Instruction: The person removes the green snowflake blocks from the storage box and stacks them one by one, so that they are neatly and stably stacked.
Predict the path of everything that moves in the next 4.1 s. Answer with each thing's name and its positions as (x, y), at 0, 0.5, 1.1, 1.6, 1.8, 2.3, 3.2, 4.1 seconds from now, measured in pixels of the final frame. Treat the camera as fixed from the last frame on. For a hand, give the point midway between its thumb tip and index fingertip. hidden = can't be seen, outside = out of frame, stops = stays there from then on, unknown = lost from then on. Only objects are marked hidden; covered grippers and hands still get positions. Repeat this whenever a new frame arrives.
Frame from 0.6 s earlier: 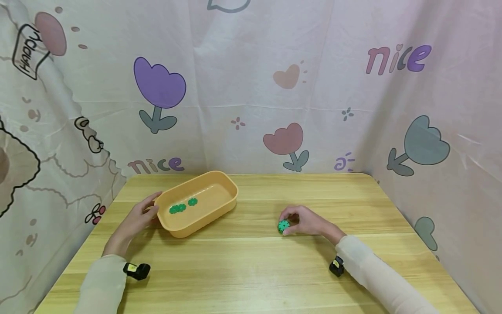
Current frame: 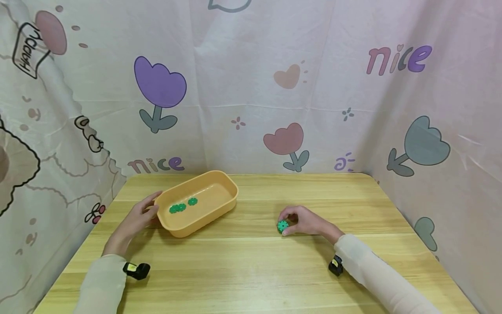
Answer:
right hand: (276, 231) (275, 232) (275, 231) (276, 232) (275, 230) (248, 208) (185, 203) (188, 208)

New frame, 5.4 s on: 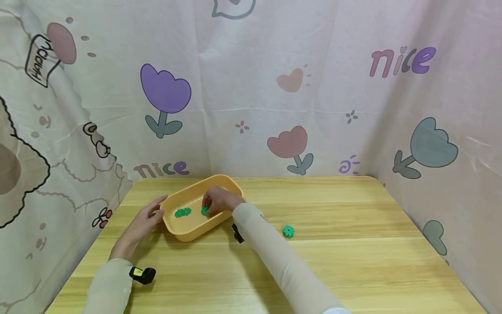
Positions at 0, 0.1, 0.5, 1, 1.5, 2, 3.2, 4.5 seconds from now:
green snowflake block: (206, 210) (205, 210) (202, 205) (215, 202) (241, 208) (268, 216) (288, 229) (288, 230)
right hand: (198, 215) (198, 214) (195, 208) (208, 206) (233, 212) (262, 220) (283, 232) (283, 233)

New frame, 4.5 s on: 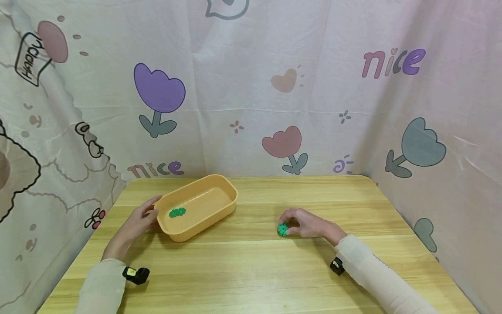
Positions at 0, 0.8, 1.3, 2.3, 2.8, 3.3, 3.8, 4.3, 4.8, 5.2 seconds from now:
green snowflake block: (173, 213) (173, 213) (173, 213) (173, 213) (172, 213) (170, 222) (172, 225) (172, 221) (172, 217) (180, 210)
right hand: (277, 232) (262, 218) (229, 210) (169, 212) (165, 216) (167, 218) (163, 227) (165, 224) (164, 222) (171, 215)

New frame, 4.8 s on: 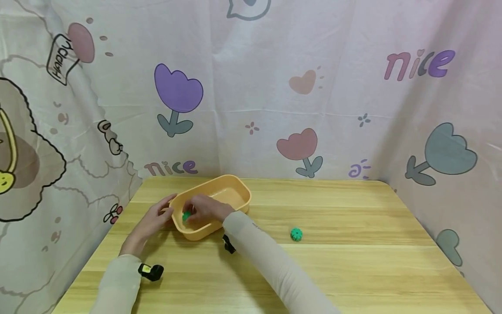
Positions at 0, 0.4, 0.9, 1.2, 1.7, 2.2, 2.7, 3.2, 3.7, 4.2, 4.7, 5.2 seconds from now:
green snowflake block: (187, 215) (195, 209) (223, 207) (244, 209) (275, 210) (291, 219) (298, 228) (297, 230) stops
right hand: (178, 220) (186, 214) (215, 210) (236, 212) (269, 214) (285, 222) (291, 230) (291, 232) stops

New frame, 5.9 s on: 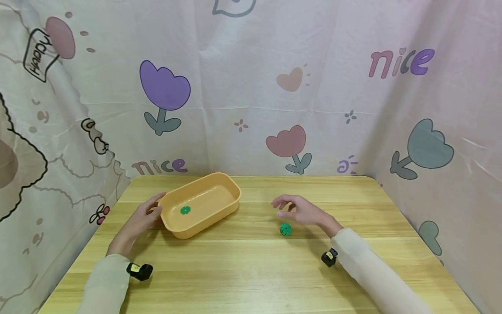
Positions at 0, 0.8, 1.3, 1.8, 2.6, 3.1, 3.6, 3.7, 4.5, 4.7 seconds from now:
green snowflake block: (185, 210) (185, 210) (185, 210) (185, 210) (194, 209) (194, 210) (193, 211) (193, 211) (205, 203) (222, 199)
right hand: (270, 212) (197, 200) (180, 208) (178, 215) (184, 217) (184, 216) (184, 217) (184, 217) (196, 207) (214, 204)

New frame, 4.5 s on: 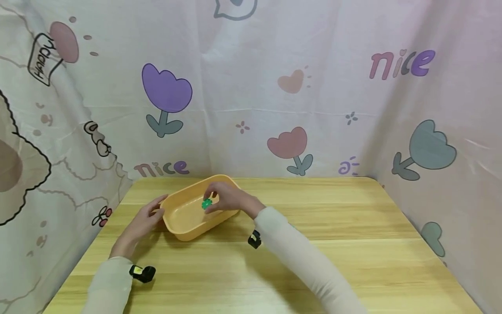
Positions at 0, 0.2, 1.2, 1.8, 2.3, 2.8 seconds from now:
green snowflake block: (207, 204) (224, 200) (282, 212) (289, 226) stops
right hand: (198, 209) (216, 206) (274, 217) (281, 229) stops

